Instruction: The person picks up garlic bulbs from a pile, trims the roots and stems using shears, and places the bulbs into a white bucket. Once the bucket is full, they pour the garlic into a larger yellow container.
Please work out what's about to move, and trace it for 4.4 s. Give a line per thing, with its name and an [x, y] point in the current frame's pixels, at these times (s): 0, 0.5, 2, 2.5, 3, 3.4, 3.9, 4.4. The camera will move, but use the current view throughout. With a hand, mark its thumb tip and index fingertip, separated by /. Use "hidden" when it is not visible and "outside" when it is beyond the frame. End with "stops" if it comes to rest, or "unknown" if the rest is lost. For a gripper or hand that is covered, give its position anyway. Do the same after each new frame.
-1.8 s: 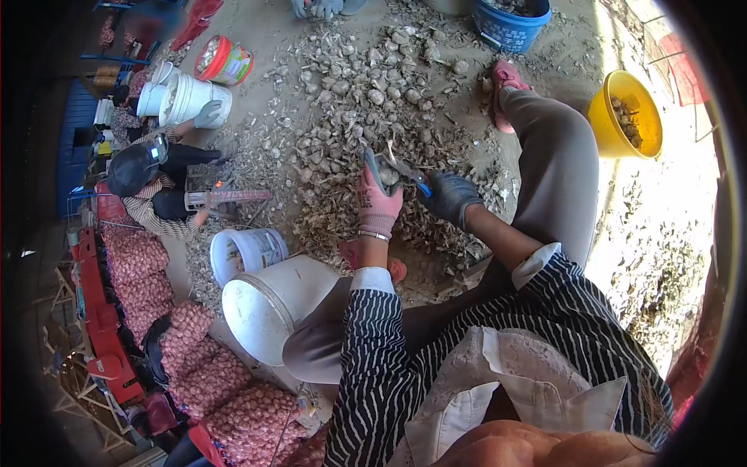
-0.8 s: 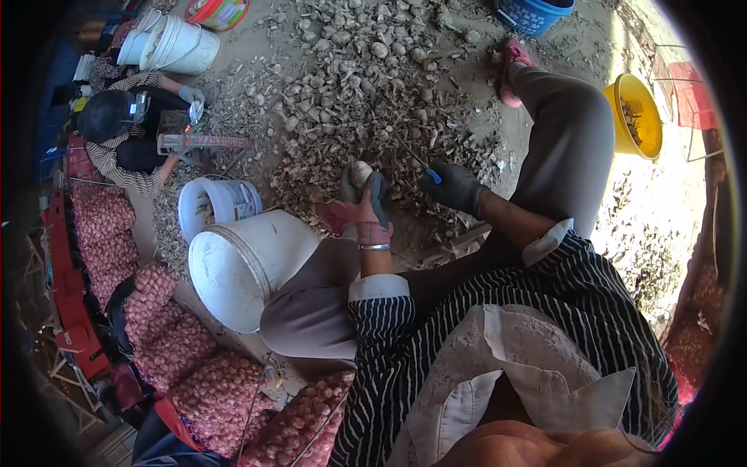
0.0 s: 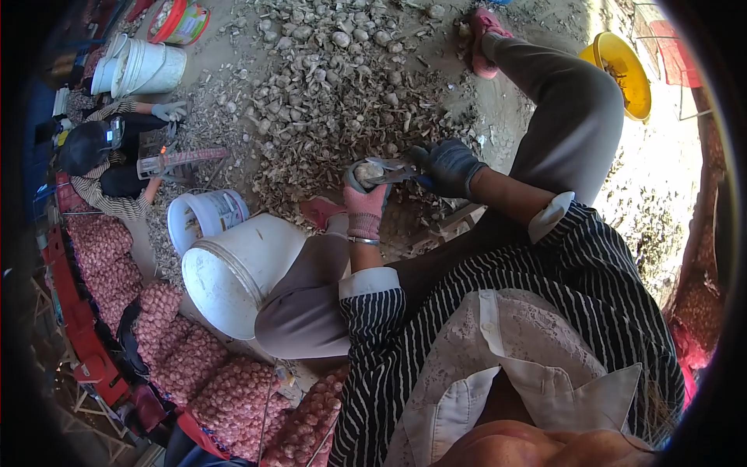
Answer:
blue-handled shears: [409, 174] hidden [422, 96] [404, 152] [447, 105] [458, 57] [462, 54] [440, 59]
garlic bulb: [368, 174] [389, 182] hidden hidden hidden hidden hidden hidden
small garlic bulb: hidden hidden [378, 104] [371, 144] [293, 185] hidden hidden hidden
garlic bulb: [437, 12] [437, 12] [437, 12] [437, 12] [437, 12] [437, 12] [437, 12] [409, 41]
left hand: [386, 176]/[365, 162] [395, 188]/[388, 175] [380, 105]/[376, 101] [385, 146]/[369, 133] [284, 201]/[289, 186] [299, 201]/[309, 185] [360, 154]/[369, 147] [366, 141]/[382, 140]
right hand: [423, 178]/[423, 157] [425, 177]/[431, 167] [423, 114]/[434, 103] [414, 165]/[418, 158] [436, 117]/[438, 132] [442, 62]/[446, 78] [461, 40]/[452, 45] [441, 77]/[452, 86]

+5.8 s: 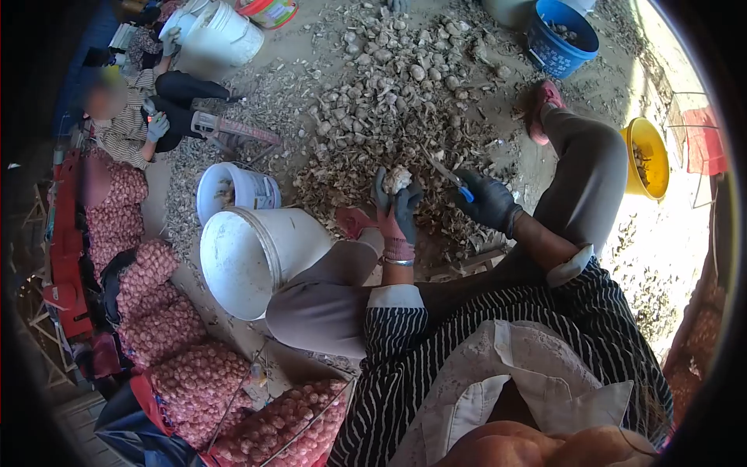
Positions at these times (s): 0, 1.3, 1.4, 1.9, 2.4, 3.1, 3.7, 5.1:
blue-handled shears: [453, 179] [448, 187] [449, 187] [450, 187] [458, 204] [454, 201] [452, 214] [471, 103]
garlic bulb: [398, 180] [407, 194] [411, 193] [419, 194] [428, 208] [422, 201] [424, 224] hidden
left hand: [404, 191]/[381, 172] [417, 198]/[403, 184] [422, 198]/[405, 182] [435, 197]/[416, 179] [438, 211]/[428, 199] [438, 206]/[428, 193] [433, 222]/[436, 222] [433, 181]/[435, 179]
right hand: [458, 200]/[461, 176] [464, 195]/[458, 168] [465, 193]/[458, 167] [465, 195]/[458, 170] [470, 208]/[473, 202] [471, 215]/[464, 188] [470, 222]/[472, 212] [463, 111]/[475, 118]

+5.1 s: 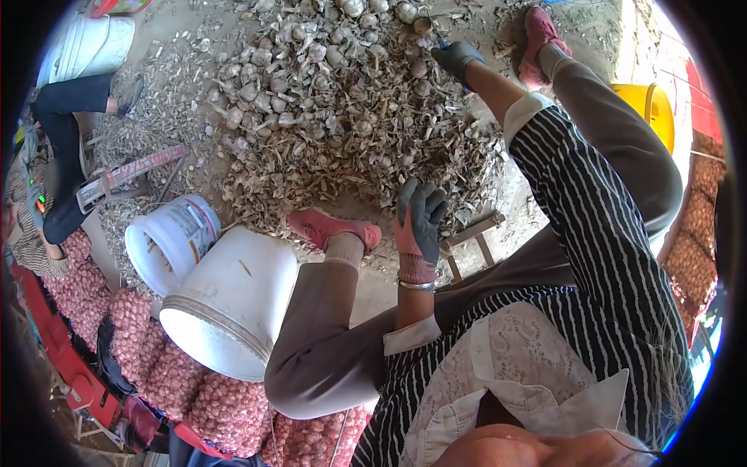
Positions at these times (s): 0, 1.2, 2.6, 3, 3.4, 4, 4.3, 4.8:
blue-handled shears: [441, 42] [461, 231] outside [463, 25] [455, 197] [462, 213] [464, 220] [462, 214]
garlic bulb: [421, 26] [412, 231] [431, 189] [442, 217] [451, 263] hidden hidden hidden
garlic bulb: hidden hidden hidden [435, 28] [412, 210] [402, 208] [413, 211] [414, 220]
left hand: [416, 194]/[415, 180] [426, 238]/[402, 215] [440, 190]/[436, 167] [411, 190]/[432, 194] [385, 203]/[443, 200] [416, 221]/[391, 199] [432, 221]/[390, 200] [423, 227]/[398, 207]
right hand: [431, 56]/[446, 61] [482, 238]/[476, 205] outside [473, 36]/[481, 33] [474, 211]/[469, 182] [474, 231]/[472, 208] [483, 232]/[483, 196] [480, 227]/[482, 214]

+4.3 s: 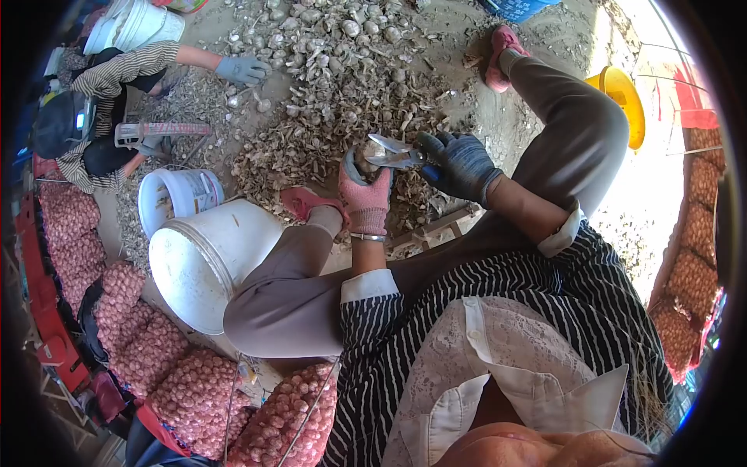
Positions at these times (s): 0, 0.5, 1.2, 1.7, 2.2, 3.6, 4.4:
blue-handled shears: [412, 158] [418, 166] [430, 129] [425, 148] [386, 132] [405, 138] [409, 169]
garlic bulb: [372, 154] [378, 172] hidden hidden hidden hidden hidden
small garlic bulb: hidden hidden hidden hidden [268, 167] [352, 136] [381, 171]
left hand: [388, 164]/[355, 145] [385, 178]/[365, 160] [198, 245]/[169, 241] [325, 179]/[310, 171] [279, 170]/[266, 161] [339, 135]/[358, 132] [376, 171]/[389, 163]
right hand: [430, 169]/[427, 137] [435, 178]/[437, 169] [421, 151]/[426, 155] [424, 163]/[433, 159] [392, 153]/[399, 145] [421, 158]/[419, 135] [421, 184]/[423, 166]

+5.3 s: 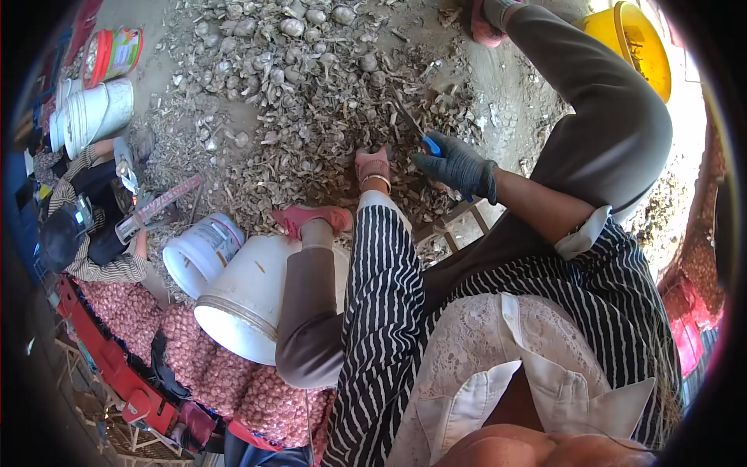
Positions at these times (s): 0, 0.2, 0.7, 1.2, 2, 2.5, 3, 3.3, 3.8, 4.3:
blue-handled shears: [421, 134] [415, 143] [406, 200] [412, 193] [419, 191] [426, 171] [432, 128] [425, 136] [408, 172] [419, 174]
small garlic bulb: hidden hidden hidden hidden [358, 244] [349, 271] hidden hidden hidden hidden
garlic bulb: hidden [357, 155] [362, 197] [378, 197] [337, 219] [329, 253] hidden hidden hidden hidden
garlic bulb: hidden hidden hidden hidden hidden hidden hidden hidden [348, 181] [386, 201]
left hand: [383, 144]/[370, 152] [360, 156]/[356, 149] [376, 205]/[349, 184] [392, 206]/[368, 186] [336, 229]/[342, 214] [317, 266]/[326, 257] [352, 190]/[347, 180] [398, 183]/[376, 167] [348, 186]/[355, 180] [400, 208]/[376, 190]
right hand: [414, 157]/[425, 154] [420, 168]/[425, 153] [429, 207]/[414, 171] [435, 202]/[425, 175] [429, 219]/[422, 189] [427, 198]/[434, 190] [418, 150]/[426, 154] [417, 162]/[429, 156] [425, 192]/[418, 161] [431, 200]/[427, 184]

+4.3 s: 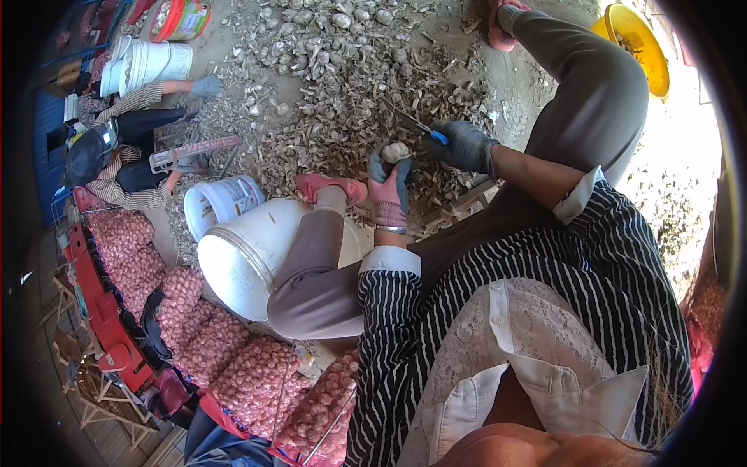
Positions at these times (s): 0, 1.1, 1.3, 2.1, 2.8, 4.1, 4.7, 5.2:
blue-handled shears: [425, 128] [423, 128] [422, 129] [415, 150] [428, 161] [419, 132] [420, 131] [416, 141]
garlic bulb: hidden hidden hidden [377, 150] [400, 170] [240, 275] hidden hidden
garlic bulb: hidden hidden hidden hidden hidden hidden [394, 166] [376, 143]
left hand: [406, 158]/[388, 142] [394, 164]/[386, 166] [393, 158]/[385, 165] [390, 156]/[372, 142] [410, 174]/[406, 168] [249, 258]/[249, 226] [396, 173]/[388, 174] [386, 151]/[367, 133]
right hand: [433, 151]/[432, 140] [427, 148]/[428, 133] [427, 147]/[429, 132] [439, 159]/[429, 128] [447, 168]/[447, 156] [419, 152]/[428, 148] [424, 148]/[427, 135] [432, 150]/[433, 128]

